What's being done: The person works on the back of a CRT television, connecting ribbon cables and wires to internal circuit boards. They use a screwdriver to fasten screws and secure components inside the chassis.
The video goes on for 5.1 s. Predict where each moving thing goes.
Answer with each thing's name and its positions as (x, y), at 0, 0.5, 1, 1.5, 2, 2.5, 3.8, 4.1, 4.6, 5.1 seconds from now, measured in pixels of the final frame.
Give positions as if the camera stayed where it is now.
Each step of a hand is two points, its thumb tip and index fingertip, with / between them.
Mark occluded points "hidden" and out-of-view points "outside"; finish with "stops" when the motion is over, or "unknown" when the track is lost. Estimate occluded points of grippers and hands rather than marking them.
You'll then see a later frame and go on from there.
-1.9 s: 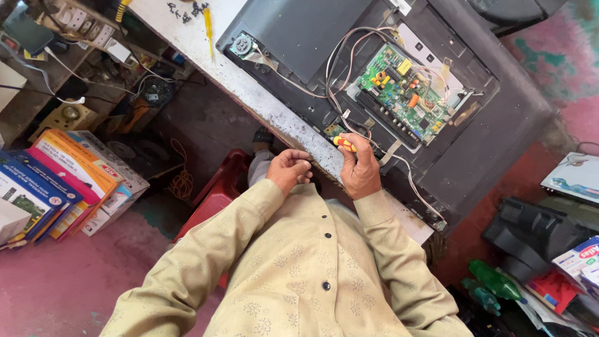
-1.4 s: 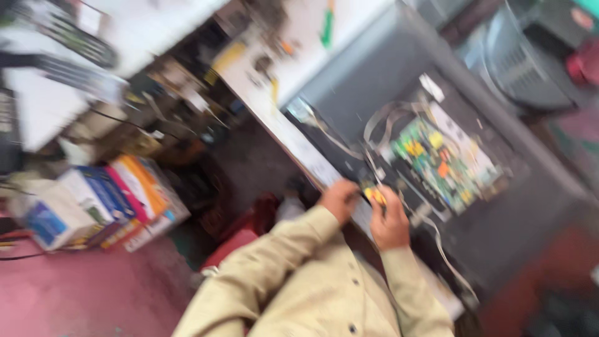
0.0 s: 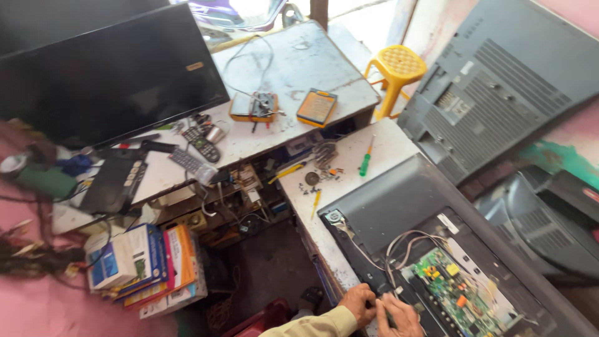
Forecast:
yellow and red handled screwdriver: (383, 304) (385, 307) (388, 303) (386, 306) (386, 303) (388, 308) (406, 335) (397, 322) (406, 327) (400, 324)
left hand: (384, 305)/(376, 305) (385, 308)/(381, 305) (385, 308)/(380, 306) (378, 309)/(378, 300) (370, 311)/(367, 304) (380, 319)/(382, 321) (396, 312)/(404, 321) (395, 315)/(403, 323) (399, 318)/(408, 323) (398, 317)/(409, 325)
right hand: (383, 298)/(390, 291) (387, 284)/(393, 280) (388, 281)/(395, 280) (391, 301)/(401, 310) (388, 305)/(396, 306) (392, 305)/(401, 314) (401, 329)/outside (403, 336)/(411, 332) (405, 332)/outside (398, 331)/(411, 334)

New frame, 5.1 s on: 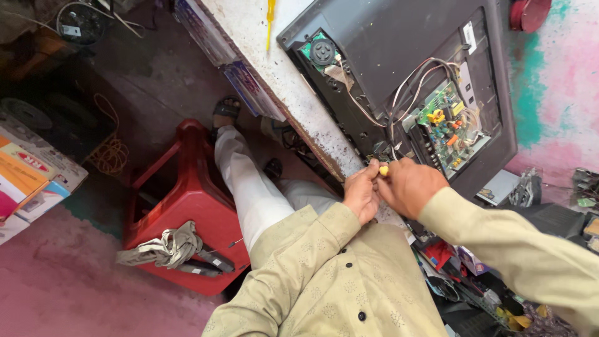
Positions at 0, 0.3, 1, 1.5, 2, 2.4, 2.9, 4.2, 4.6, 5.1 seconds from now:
yellow and red handled screwdriver: (384, 170) (386, 171) (384, 168) (383, 169) (384, 171) (383, 169) (382, 171) (377, 168) (365, 167) (359, 179)
left hand: (374, 158)/(386, 164) (375, 159)/(387, 165) (374, 158)/(385, 164) (376, 159)/(384, 164) (375, 157)/(386, 165) (373, 157)/(385, 163) (376, 154)/(386, 163) (227, 37)/(224, 20) outside outside
right hand: (383, 179)/(394, 178) (382, 167)/(386, 178) (390, 177)/(396, 176) (385, 177)/(394, 176) (386, 171)/(393, 176) (386, 175)/(395, 180) (382, 180)/(396, 180) (375, 173)/(378, 180) (363, 172)/(361, 172) (359, 184)/(356, 179)

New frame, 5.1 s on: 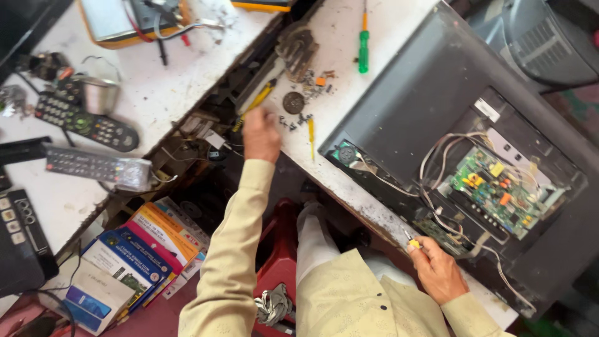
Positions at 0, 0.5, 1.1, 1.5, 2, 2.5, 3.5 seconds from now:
yellow and red handled screwdriver: (413, 243) (441, 298) outside outside (470, 322) (467, 320) (471, 281)
small black screw: hidden (405, 273) (447, 311) (434, 297) (427, 282) (424, 282) (445, 257)
left hand: (269, 118)/(267, 117) (399, 263)/(401, 267) (443, 300)/(445, 305) (431, 287)/(433, 291) (422, 274)/(425, 279) (420, 274)/(423, 278) (439, 259)/(443, 255)
right hand: (412, 248)/(412, 244) (447, 304)/(443, 291) outside outside/(489, 334) (472, 327)/(475, 315) (469, 327)/(471, 314) (472, 287)/(473, 277)

